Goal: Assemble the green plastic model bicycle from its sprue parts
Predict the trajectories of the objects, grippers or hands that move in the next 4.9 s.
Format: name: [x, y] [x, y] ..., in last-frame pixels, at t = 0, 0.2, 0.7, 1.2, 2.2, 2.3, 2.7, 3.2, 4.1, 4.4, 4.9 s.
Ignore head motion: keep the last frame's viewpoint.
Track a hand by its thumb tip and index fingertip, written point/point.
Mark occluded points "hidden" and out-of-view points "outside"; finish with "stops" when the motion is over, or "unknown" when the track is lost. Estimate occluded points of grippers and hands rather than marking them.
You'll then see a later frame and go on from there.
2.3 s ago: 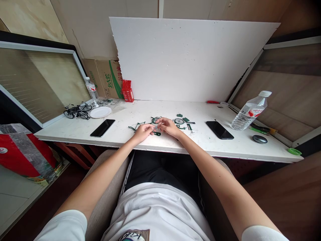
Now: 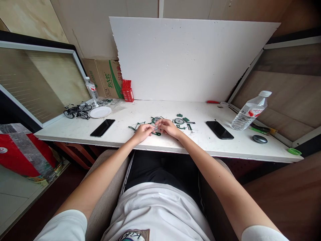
left hand: [154, 129]/[156, 129] [154, 128]/[156, 129] [156, 128]/[155, 131] [153, 129]/[152, 132] stops
right hand: [158, 126]/[156, 125] [158, 126]/[156, 126] [158, 125]/[156, 125] [165, 118]/[163, 121] [161, 124]/[161, 126] [163, 122]/[161, 124] [170, 121]/[167, 117] [170, 122]/[167, 117] [169, 121]/[168, 121] [175, 119]/[173, 119] [181, 127]/[180, 126]

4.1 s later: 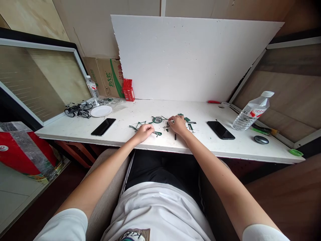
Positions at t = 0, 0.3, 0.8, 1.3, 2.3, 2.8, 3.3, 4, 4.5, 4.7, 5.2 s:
model bicycle wheel with green fork and fender: [158, 120] [158, 120] [158, 120] [158, 120] [158, 120] [158, 120] [158, 120] [161, 119] [163, 123] [164, 122] [166, 120]
right hand: [170, 121]/[169, 120] [176, 119]/[174, 119] [182, 127]/[181, 126] [186, 126]/[184, 125] [188, 123]/[185, 122] [190, 121]/[185, 116] [161, 127]/[160, 117] [160, 127]/[159, 123] [162, 127]/[163, 119] [162, 126]/[163, 122] [171, 121]/[168, 118]

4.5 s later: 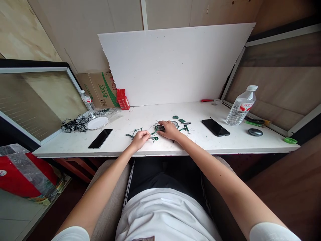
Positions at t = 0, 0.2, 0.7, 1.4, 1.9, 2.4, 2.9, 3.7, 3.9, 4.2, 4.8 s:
left hand: [150, 135]/[149, 139] [150, 135]/[149, 139] [150, 135]/[149, 139] [150, 135]/[149, 139] [150, 134]/[149, 138] [155, 134]/[155, 137] [157, 134]/[157, 134] stops
right hand: [158, 131]/[158, 124] [158, 131]/[159, 126] [165, 124]/[163, 122] [153, 124]/[153, 125] [159, 121]/[159, 125] [157, 130]/[158, 133] [158, 131]/[159, 134] [161, 138]/[161, 140] stops

